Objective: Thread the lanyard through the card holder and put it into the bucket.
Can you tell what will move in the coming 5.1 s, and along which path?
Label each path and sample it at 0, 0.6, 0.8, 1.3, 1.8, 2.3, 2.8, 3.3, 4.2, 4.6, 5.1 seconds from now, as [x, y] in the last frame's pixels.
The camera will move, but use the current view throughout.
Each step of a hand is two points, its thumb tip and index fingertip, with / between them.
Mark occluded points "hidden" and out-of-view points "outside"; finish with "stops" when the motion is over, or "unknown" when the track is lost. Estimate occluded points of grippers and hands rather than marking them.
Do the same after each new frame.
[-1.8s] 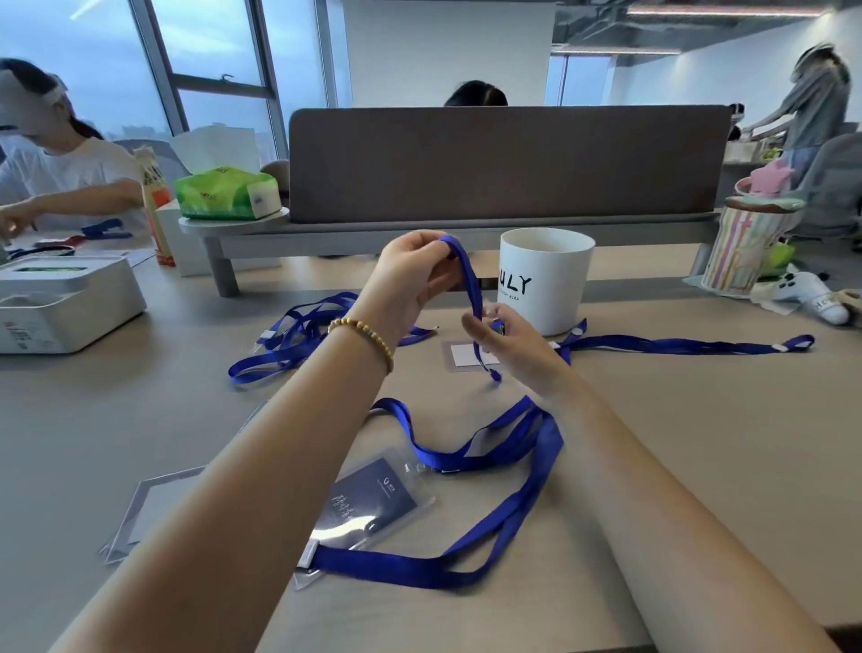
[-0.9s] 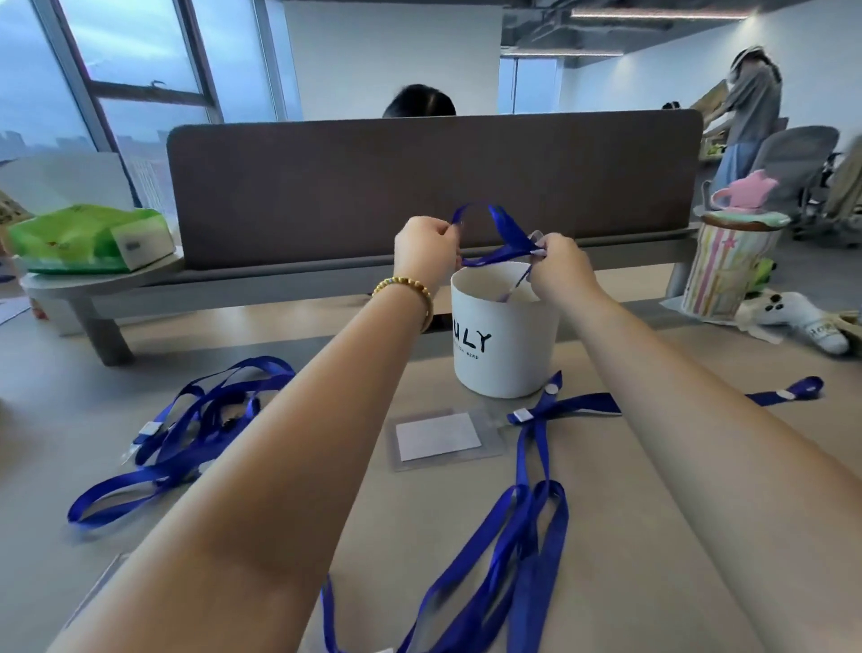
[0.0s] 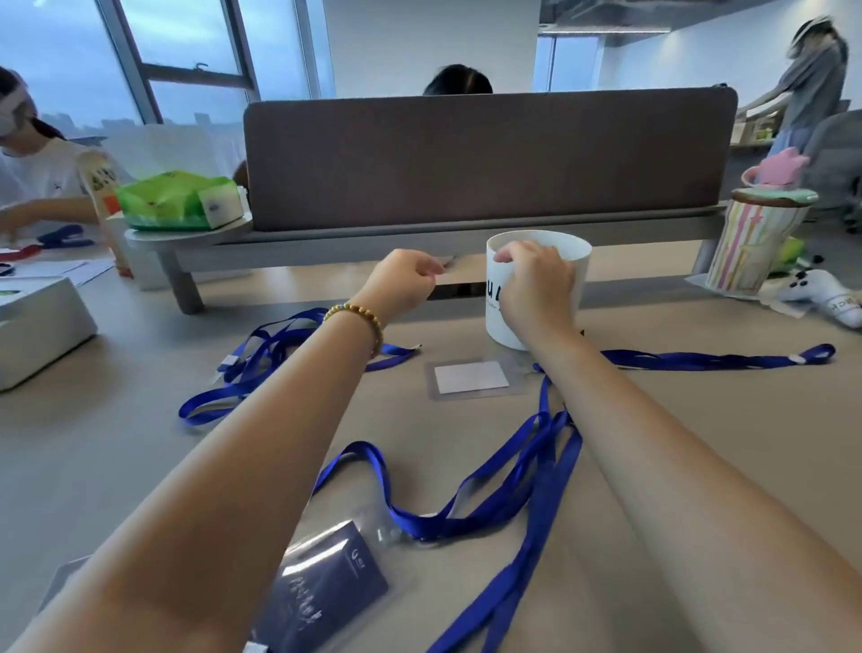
narrow blue lanyard: [242, 377] [242, 377] [276, 380] [281, 363] [299, 326] [332, 369] [322, 383] [275, 301] [319, 469] [338, 488] [368, 498]
left hand: [426, 273]/[442, 267] [272, 396]/[277, 385] [276, 396]/[279, 379] [291, 368]/[285, 346] [274, 327]/[291, 329] [336, 390]/[343, 353] [307, 323]/[297, 308] [201, 199]/[207, 197] [320, 384]/[316, 379] [362, 407]/[362, 404] [302, 479]/[316, 419]
right hand: [527, 279]/[501, 252] [356, 387]/[332, 364] [320, 387]/[307, 372] [313, 322]/[308, 330] [324, 269]/[312, 271] [356, 327]/[343, 324] [390, 374]/[360, 372] [322, 355]/[320, 373] [361, 378]/[342, 383] [345, 381]/[340, 393] [367, 393]/[350, 406]

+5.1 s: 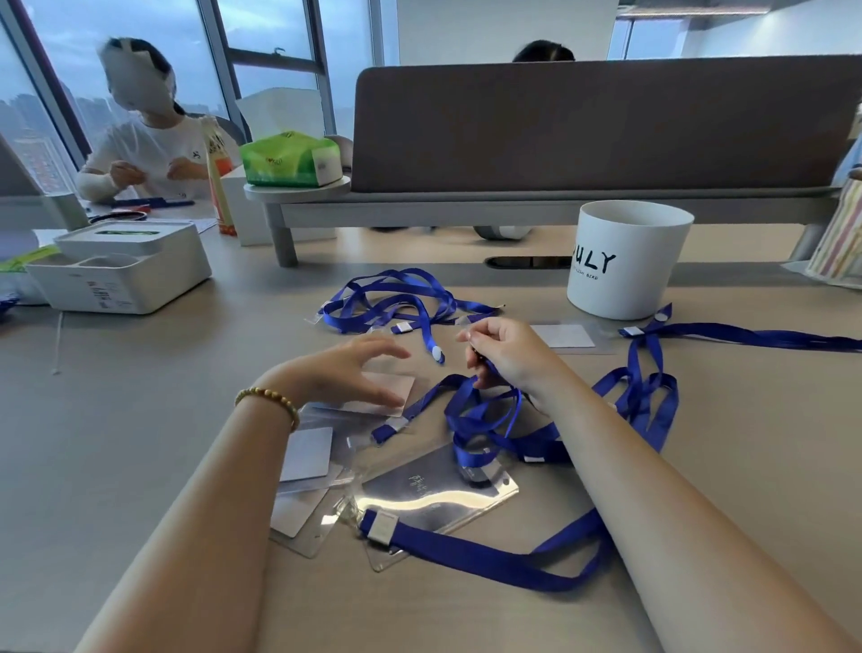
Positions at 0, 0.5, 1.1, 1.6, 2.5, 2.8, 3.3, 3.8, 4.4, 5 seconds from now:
narrow blue lanyard: [481, 415] [472, 432] [481, 432] [486, 419] [476, 427] stops
clear card holder with beige and grey card: [374, 393] [396, 401] [383, 393] [386, 386] [386, 391] [385, 390] [382, 391] [385, 384] [382, 393] [382, 390]
left hand: [409, 402]/[417, 355] [418, 444]/[425, 363] [438, 345]/[422, 341] [414, 325]/[406, 351] [421, 329]/[416, 345] [419, 328]/[413, 346] [428, 348]/[420, 331] [432, 342]/[432, 339] [434, 353]/[423, 346] [437, 355]/[425, 341]
right hand: [472, 331]/[455, 342] [470, 346]/[459, 357] [451, 343]/[445, 348] [473, 348]/[454, 355] [441, 362]/[446, 332] [443, 355]/[448, 334] [446, 356]/[441, 337] [431, 348]/[450, 328] [436, 361]/[438, 362] [436, 359]/[431, 369]

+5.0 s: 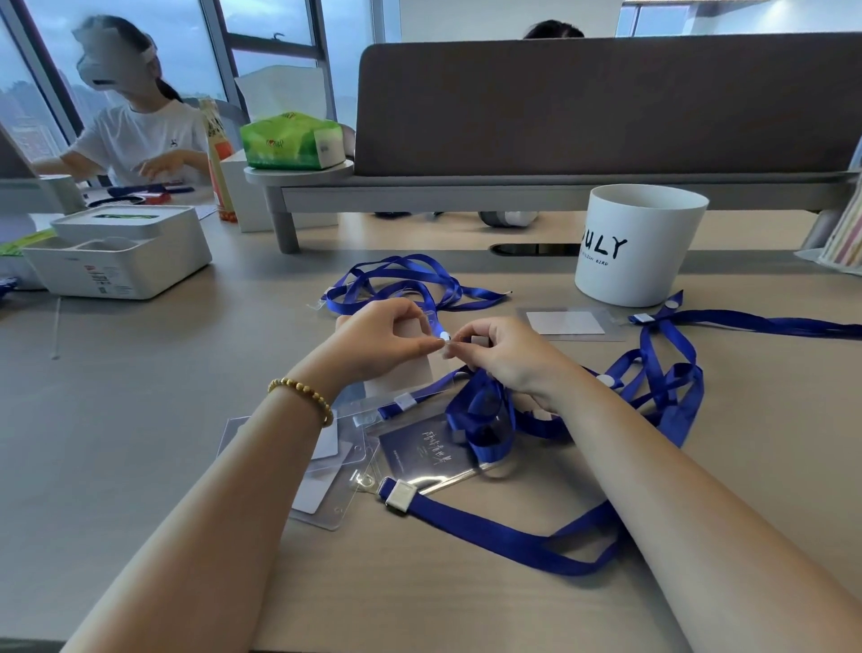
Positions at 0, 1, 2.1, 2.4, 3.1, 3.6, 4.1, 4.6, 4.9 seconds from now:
narrow blue lanyard: [482, 415] [485, 419] [486, 417] [481, 418] [482, 421] [522, 362] [699, 182] [790, 271] [829, 312]
clear card holder with beige and grey card: [391, 373] [397, 411] [410, 420] [411, 418] [410, 425] [414, 341] [477, 177] [584, 260] [601, 304]
left hand: [444, 340]/[432, 326] [445, 346]/[448, 349] [448, 357]/[454, 360] [457, 347]/[458, 350] [452, 358]/[457, 365] [434, 274]/[429, 304] [460, 107]/[458, 176] [571, 224]/[558, 267] [581, 283]/[544, 317]
right hand: [444, 344]/[439, 354] [442, 347]/[437, 353] [453, 352]/[442, 359] [453, 342]/[446, 351] [451, 351]/[446, 363] [488, 299]/[487, 299] [677, 191]/[669, 205] outside outside

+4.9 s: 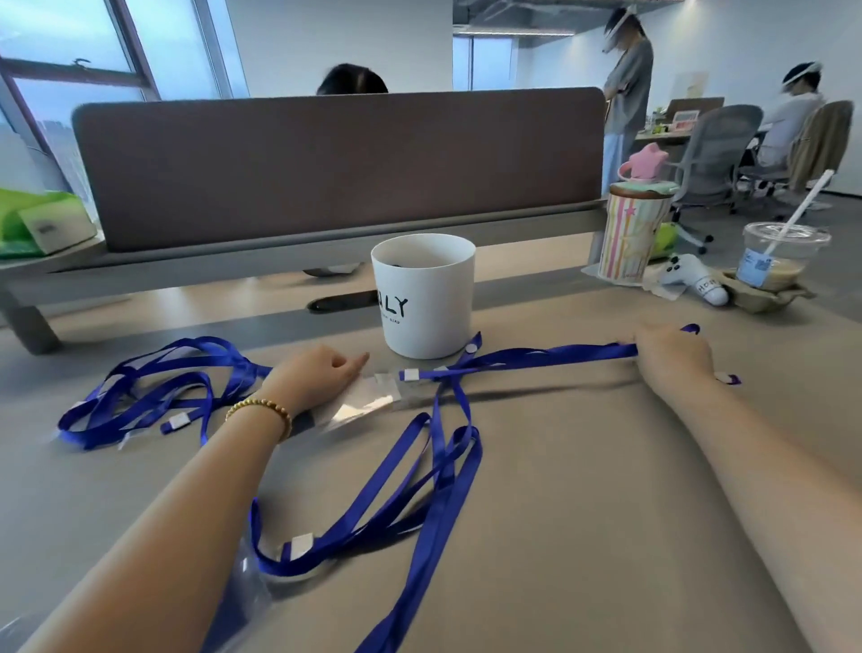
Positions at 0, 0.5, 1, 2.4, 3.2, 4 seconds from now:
narrow blue lanyard: [566, 357] [555, 362] [565, 370] [498, 411] stops
clear card holder with beige and grey card: [343, 401] [375, 395] [329, 415] [139, 539] stops
wide blue lanyard: [337, 532] [337, 532] [337, 532] [302, 518] [327, 479] [337, 524]
left hand: [368, 350]/[341, 391] [385, 366]/[375, 351] [428, 398]/[409, 363] [169, 483]/[181, 475] [159, 522]/[157, 512] [167, 526]/[174, 511]
right hand: [654, 347]/[645, 348] [642, 359]/[654, 334] [547, 367]/[578, 354] [195, 499]/[216, 482] [270, 429]/[263, 446] [187, 521]/[175, 546]

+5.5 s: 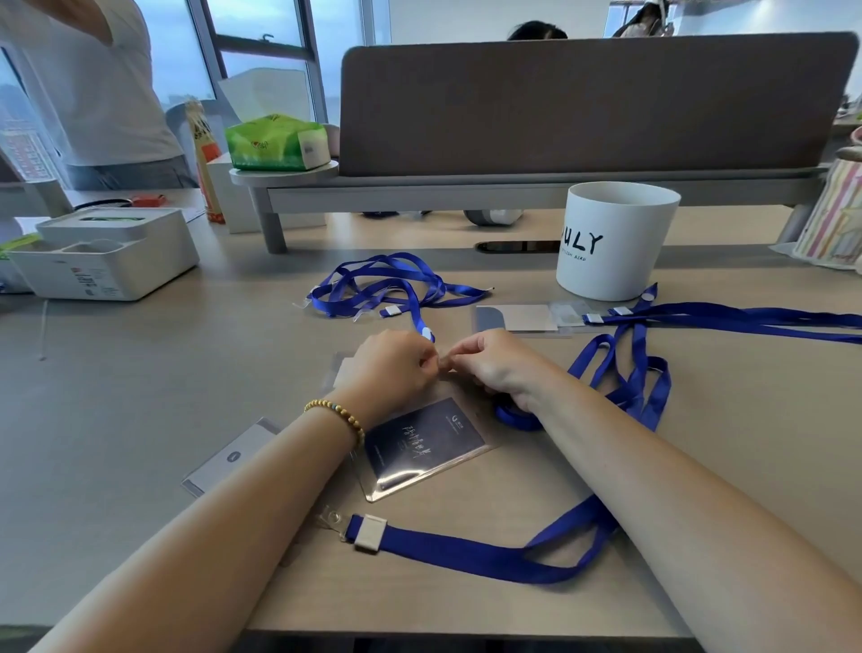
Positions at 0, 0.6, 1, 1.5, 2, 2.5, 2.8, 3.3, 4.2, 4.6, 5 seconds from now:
wide blue lanyard: [517, 412] [521, 412] [523, 410] [528, 405] [528, 395] [533, 340] [514, 288] [566, 224] [644, 184] hidden hidden
clear card holder with white card: [370, 384] [384, 367] [379, 382] [377, 396] stops
left hand: [440, 350]/[437, 360] [417, 325]/[407, 339] [423, 318]/[417, 338] [424, 333]/[413, 345] [455, 335]/[460, 319] [398, 235]/[414, 242] [399, 189]/[403, 198] [580, 188]/[556, 194] [601, 156]/[596, 160] [604, 186]/[606, 196] [532, 189]/[544, 193]
right hand: [441, 354]/[434, 362] [450, 340]/[438, 354] [444, 338]/[436, 354] [471, 331]/[447, 336] [458, 318]/[462, 304] [503, 337]/[497, 335] [546, 335]/[547, 360] [625, 188]/[590, 192] [678, 167]/[651, 164] [664, 188]/[631, 191] [622, 190]/[576, 182]

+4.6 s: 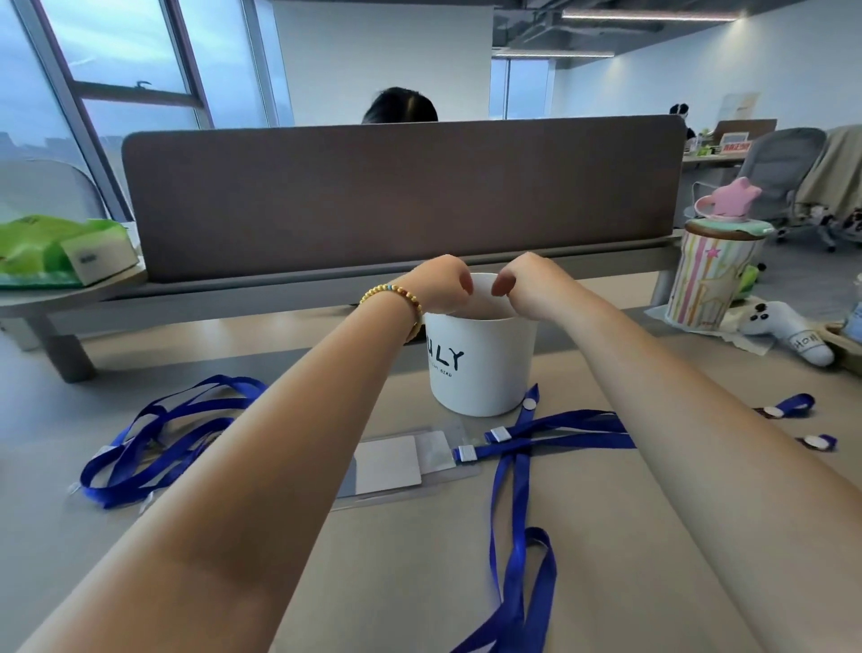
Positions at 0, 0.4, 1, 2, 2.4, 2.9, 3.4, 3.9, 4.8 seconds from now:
narrow blue lanyard: [162, 444] [162, 444] [162, 444] [157, 568] [173, 639] [135, 584] [264, 539] [284, 582] [397, 582]
left hand: [459, 289]/[465, 297] [355, 322]/[376, 321] [180, 536]/[206, 522] [31, 490]/[51, 478] [52, 511]/[77, 496] [76, 516]/[92, 473] [128, 531]/[131, 532] [163, 574]/[184, 567] [190, 572]/[196, 540]
right hand: [523, 290]/[492, 289] [460, 323]/[410, 307] [272, 521]/[270, 513] [309, 566]/[287, 602] [341, 537]/[332, 539] [115, 634]/[124, 646] [357, 545]/[349, 574] [250, 556]/[259, 486] [213, 549]/[213, 563]

